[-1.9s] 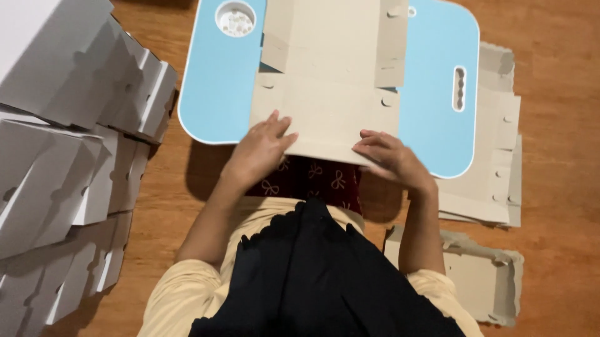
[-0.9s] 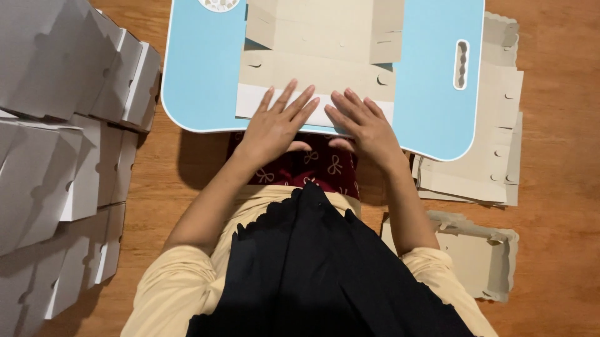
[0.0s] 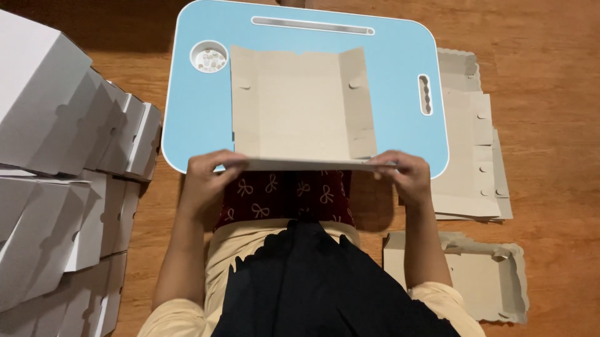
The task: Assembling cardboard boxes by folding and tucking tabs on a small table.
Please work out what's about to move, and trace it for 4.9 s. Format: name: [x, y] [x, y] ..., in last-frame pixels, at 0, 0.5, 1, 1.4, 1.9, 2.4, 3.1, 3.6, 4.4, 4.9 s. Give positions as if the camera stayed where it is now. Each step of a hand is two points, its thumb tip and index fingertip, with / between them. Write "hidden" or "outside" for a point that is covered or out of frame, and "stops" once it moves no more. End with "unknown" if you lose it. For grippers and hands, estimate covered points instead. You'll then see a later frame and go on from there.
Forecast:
white and tan cardboard box blank: [302, 117] [301, 110] [299, 110] [300, 108] [303, 103] [302, 104] [303, 102] [302, 101] [300, 105] [302, 114]
left hand: [248, 168]/[251, 160] [243, 117]/[227, 94] [309, 148]/[311, 123] [311, 151]/[311, 123] [309, 150]/[310, 121] [308, 149]/[308, 121] [311, 148]/[311, 120] [312, 146]/[311, 118] [312, 138]/[311, 111] [292, 112]/[286, 87]
right hand: [371, 166]/[371, 159] [359, 110]/[376, 93] [340, 115]/[350, 92] [317, 130]/[322, 107] [431, 217]/[377, 254] [284, 66]/[327, 155] unknown

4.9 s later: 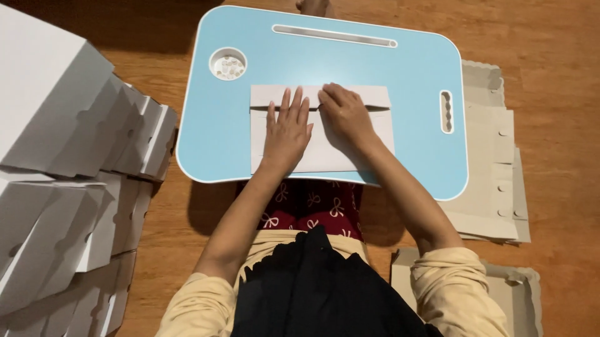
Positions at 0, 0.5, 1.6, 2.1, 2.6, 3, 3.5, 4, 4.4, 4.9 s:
white and tan cardboard box blank: [322, 128] [321, 129] [318, 130] [316, 128] [319, 127] [320, 117] [319, 115] [316, 116] [319, 124] [327, 97]
left hand: [312, 126]/[307, 100] [306, 124]/[288, 98] [283, 110]/[274, 85] [277, 107]/[265, 84] [283, 146]/[268, 117] [296, 137]/[282, 108] [285, 126]/[274, 99] [292, 139]/[275, 97] [272, 110]/[275, 108] [275, 134]/[285, 133]
right hand: [319, 107]/[318, 96] [342, 107]/[361, 86] [355, 104]/[375, 86] [358, 103]/[381, 87] [366, 143]/[384, 123] [340, 132]/[365, 113] [351, 120]/[372, 99] [351, 121]/[374, 92] [380, 112]/[405, 83] [412, 142]/[415, 141]

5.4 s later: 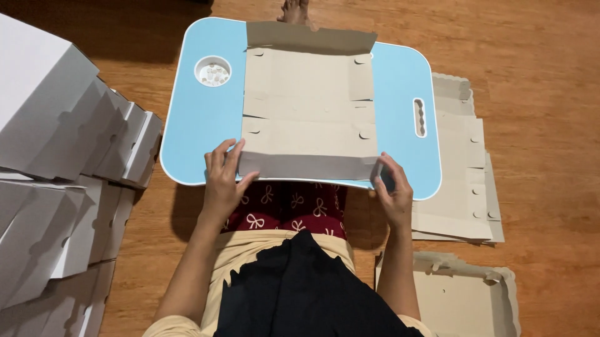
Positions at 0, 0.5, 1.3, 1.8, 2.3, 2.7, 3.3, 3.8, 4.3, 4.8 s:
white and tan cardboard box blank: [309, 108] [307, 108] [299, 101] [298, 97] [298, 98] [289, 100] [290, 100] [298, 98] [301, 102] [299, 104]
left hand: [256, 171]/[244, 144] [246, 172]/[254, 171] [286, 181]/[290, 158] [312, 216]/[315, 171] [312, 213]/[325, 173] [314, 214]/[321, 177] [267, 157]/[243, 129] [326, 191]/[327, 151] [329, 198]/[325, 167] [264, 116]/[236, 100]
right hand: [377, 181]/[379, 159] [381, 178]/[380, 174] [321, 196]/[338, 163] [308, 197]/[317, 168] [363, 148]/[373, 133] [319, 157]/[322, 141] [318, 161]/[319, 144] [339, 150]/[333, 145] [320, 112]/[331, 91] [305, 125]/[317, 106]

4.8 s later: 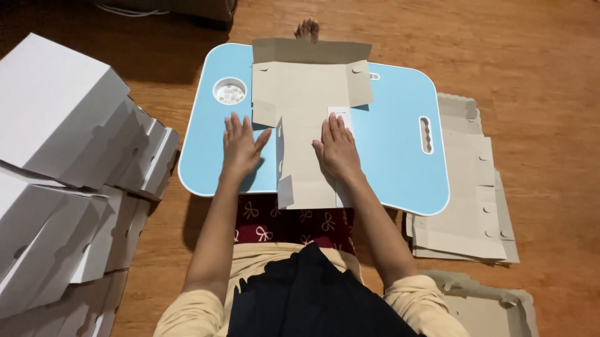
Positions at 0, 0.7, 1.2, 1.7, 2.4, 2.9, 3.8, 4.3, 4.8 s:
left hand: [275, 130]/[249, 116] [324, 155]/[306, 127] [325, 152]/[306, 123] [266, 79]/[250, 66] [288, 86]/[295, 81] [299, 83]/[285, 59] [263, 191]/[239, 146] [286, 202]/[290, 192] [283, 177]/[284, 169]
right hand: [314, 139]/[325, 121] [377, 87]/[385, 80] [321, 102]/[330, 80] [318, 106]/[328, 93] [347, 68]/[375, 51] [314, 77]/[328, 62] [377, 206]/[395, 177] [345, 208]/[346, 199] [349, 194]/[343, 189]

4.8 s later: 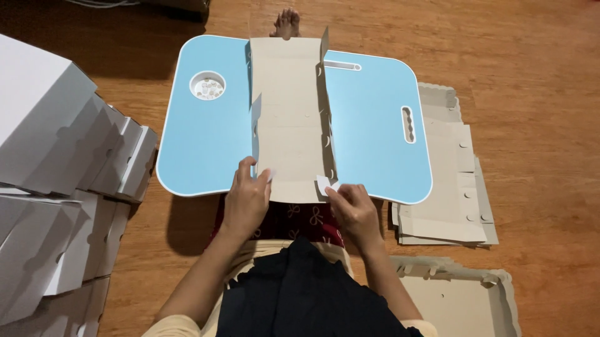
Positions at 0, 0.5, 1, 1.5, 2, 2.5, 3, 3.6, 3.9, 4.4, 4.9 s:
white and tan cardboard box blank: [292, 119] [297, 116] [297, 109] [300, 104] [297, 100] [297, 100] [296, 98] [298, 95] [300, 93] [301, 95] [306, 97]
left hand: [266, 181]/[267, 172] [260, 168]/[259, 167] [253, 153]/[253, 136] [329, 177]/[329, 164] [332, 167]/[330, 159] [332, 165]/[332, 157] [329, 165]/[330, 160] [322, 157]/[328, 151] [315, 152]/[322, 132] [316, 154]/[327, 137] [327, 161]/[343, 144]
right hand: [334, 195]/[328, 190] [334, 174]/[341, 182] [338, 160]/[345, 175] [337, 161]/[337, 173] [334, 162]/[337, 152] [332, 159]/[339, 143] [328, 159]/[333, 149] [328, 154]/[331, 142] [322, 150]/[327, 139] [320, 149]/[324, 139] [337, 148]/[335, 148]

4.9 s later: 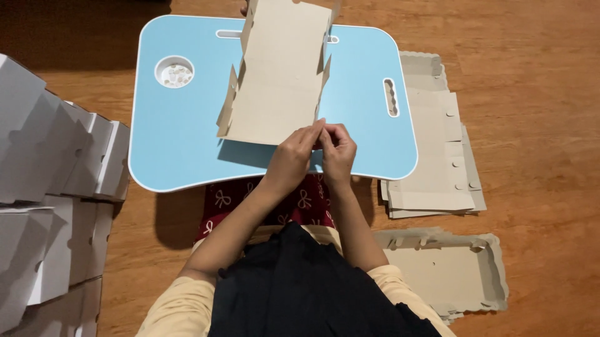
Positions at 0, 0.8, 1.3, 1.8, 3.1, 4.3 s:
white and tan cardboard box blank: [281, 75] [284, 83] [299, 82] [301, 83] [287, 84] [281, 86]
left hand: [310, 141]/[325, 122] [245, 125]/[238, 117] [276, 139]/[273, 119] [291, 138]/[289, 124] [269, 135]/[264, 127] [281, 88]/[280, 80]
right hand: [319, 127]/[317, 128] [267, 147]/[268, 132] [303, 152]/[302, 131] [314, 152]/[313, 130] [271, 160]/[259, 148] [358, 95]/[356, 97]

